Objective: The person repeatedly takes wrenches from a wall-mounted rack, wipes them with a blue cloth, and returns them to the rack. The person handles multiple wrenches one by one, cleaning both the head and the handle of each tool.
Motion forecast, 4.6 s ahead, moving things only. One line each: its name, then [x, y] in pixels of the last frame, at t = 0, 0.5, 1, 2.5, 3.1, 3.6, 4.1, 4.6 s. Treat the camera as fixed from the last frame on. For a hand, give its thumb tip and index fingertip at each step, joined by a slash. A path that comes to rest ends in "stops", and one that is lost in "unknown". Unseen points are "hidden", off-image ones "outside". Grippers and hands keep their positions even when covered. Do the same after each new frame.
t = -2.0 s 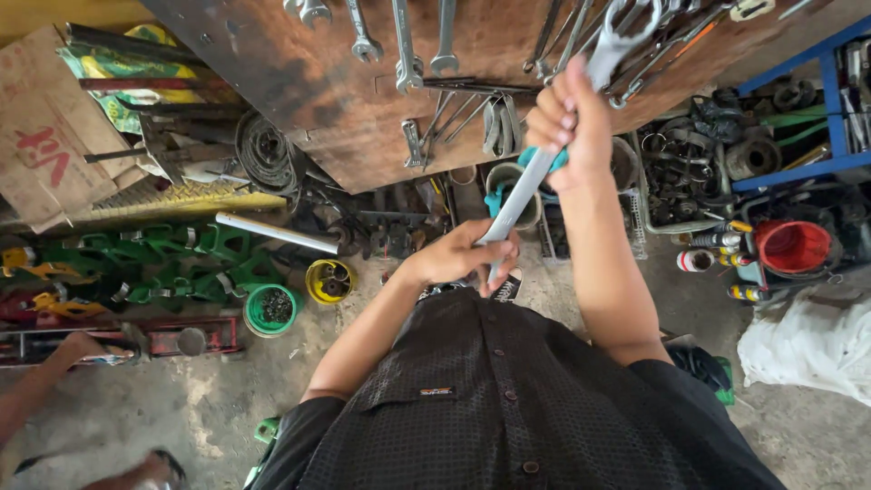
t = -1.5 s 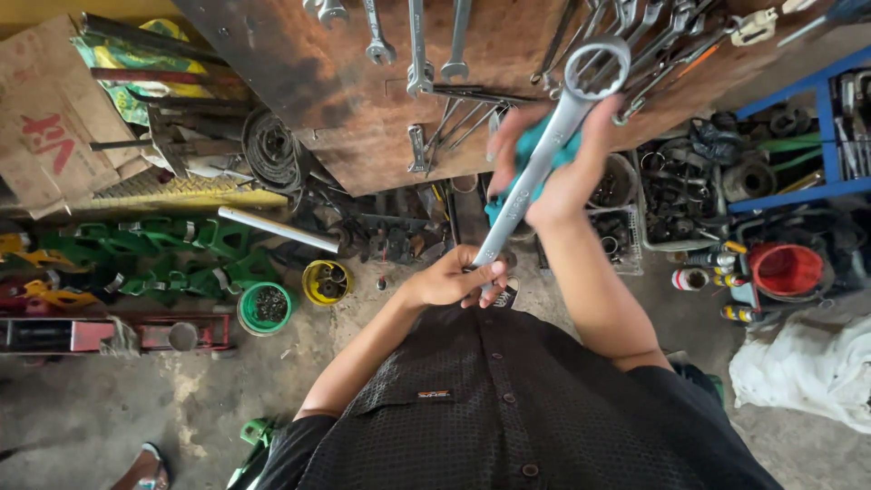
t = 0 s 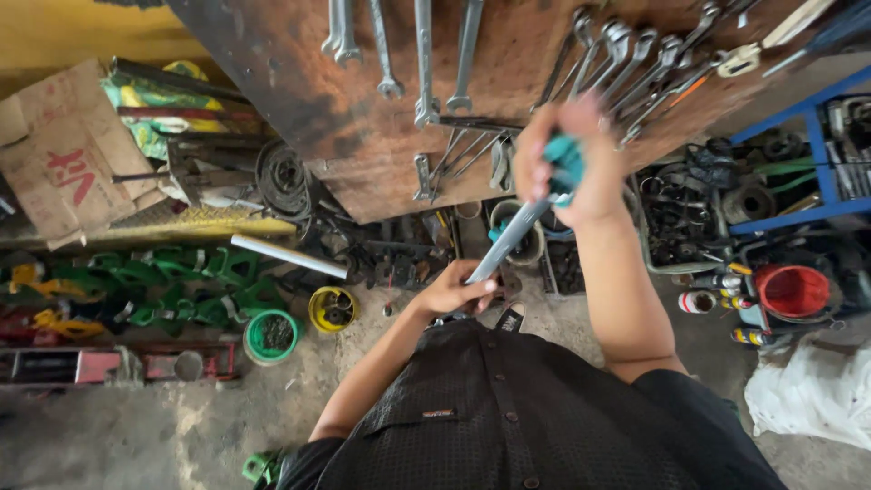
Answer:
large silver combination wrench: [517, 229] [495, 242] [517, 207] [512, 196] [530, 190] [537, 179] [514, 167] [543, 177]
blue-teal cloth: [562, 166] [567, 139] [570, 120] [544, 115] [572, 84] [576, 79] [566, 102] [596, 98]
left hand: [494, 284]/[490, 286] [458, 277]/[442, 274] [482, 267]/[477, 286] [498, 253]/[498, 267] [504, 266]/[502, 271] [504, 267]/[501, 276] [499, 259]/[496, 265] [504, 278]/[506, 285]
right hand: [622, 102]/[561, 151] [528, 174]/[548, 192] [588, 102]/[576, 105] [513, 178]/[509, 171] [544, 151]/[546, 135] [585, 54]/[576, 70] [580, 80]/[570, 58] [616, 77]/[600, 62]

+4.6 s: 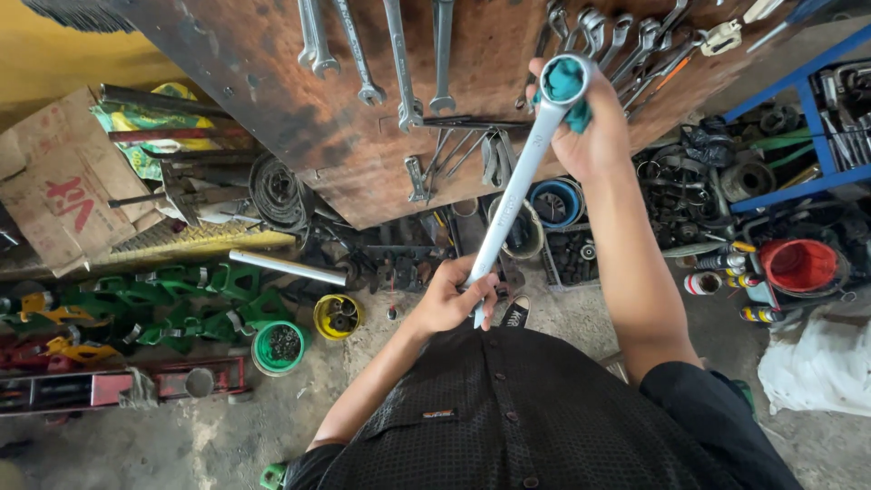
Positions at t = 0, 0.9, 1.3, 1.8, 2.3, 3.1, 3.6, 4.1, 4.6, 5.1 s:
large silver combination wrench: [523, 177] [509, 185] [511, 151] [544, 186] [544, 175] [444, 136] [495, 182] [522, 199] stops
blue-teal cloth: [568, 95] [567, 105] [522, 157] [571, 153] [516, 235] [530, 216] [615, 152] [595, 98] [598, 110] [581, 99]
left hand: [492, 280]/[495, 286] [472, 274]/[474, 291] [489, 234]/[495, 252] [503, 243]/[510, 269] [483, 131]/[516, 140] [385, 71]/[408, 81] [319, 161]/[415, 165] [481, 256]/[487, 279] [474, 261]/[483, 288] [471, 259]/[477, 288]
right hand: [585, 73]/[568, 59] [584, 93]/[593, 75] [535, 137]/[519, 116] [596, 79]/[575, 137] [514, 180]/[534, 208] [502, 228]/[531, 223] [575, 179]/[597, 170] [629, 76]/[606, 79] [628, 88]/[600, 106] [600, 106]/[574, 86]

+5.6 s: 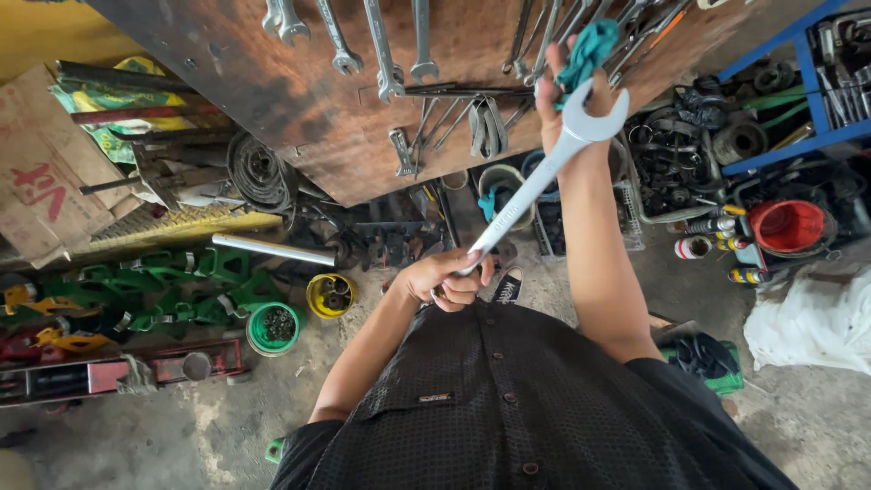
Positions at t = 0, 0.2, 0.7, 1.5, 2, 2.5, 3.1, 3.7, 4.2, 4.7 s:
large silver combination wrench: [531, 188] [514, 187] [538, 188] [522, 228] [539, 194] [478, 69] [470, 71] [456, 51] [452, 27] [430, 18]
blue-teal cloth: [587, 57] [571, 72] [572, 113] [526, 199] [538, 217] [550, 236] [550, 243] [548, 248] stops
left hand: [473, 250]/[479, 281] [473, 246]/[483, 276] [489, 245]/[501, 274] [529, 243]/[529, 202] [542, 189]/[546, 185] outside/[486, 8] outside/[465, 11] outside/[455, 16] [463, 62]/[446, 56] [442, 49]/[432, 52]
right hand: [599, 64]/[572, 43] [598, 87]/[577, 57] [632, 96]/[560, 118] [521, 191]/[506, 195] [539, 180]/[523, 178] [547, 208]/[545, 236] [549, 222]/[547, 240] [546, 228]/[547, 244] stops

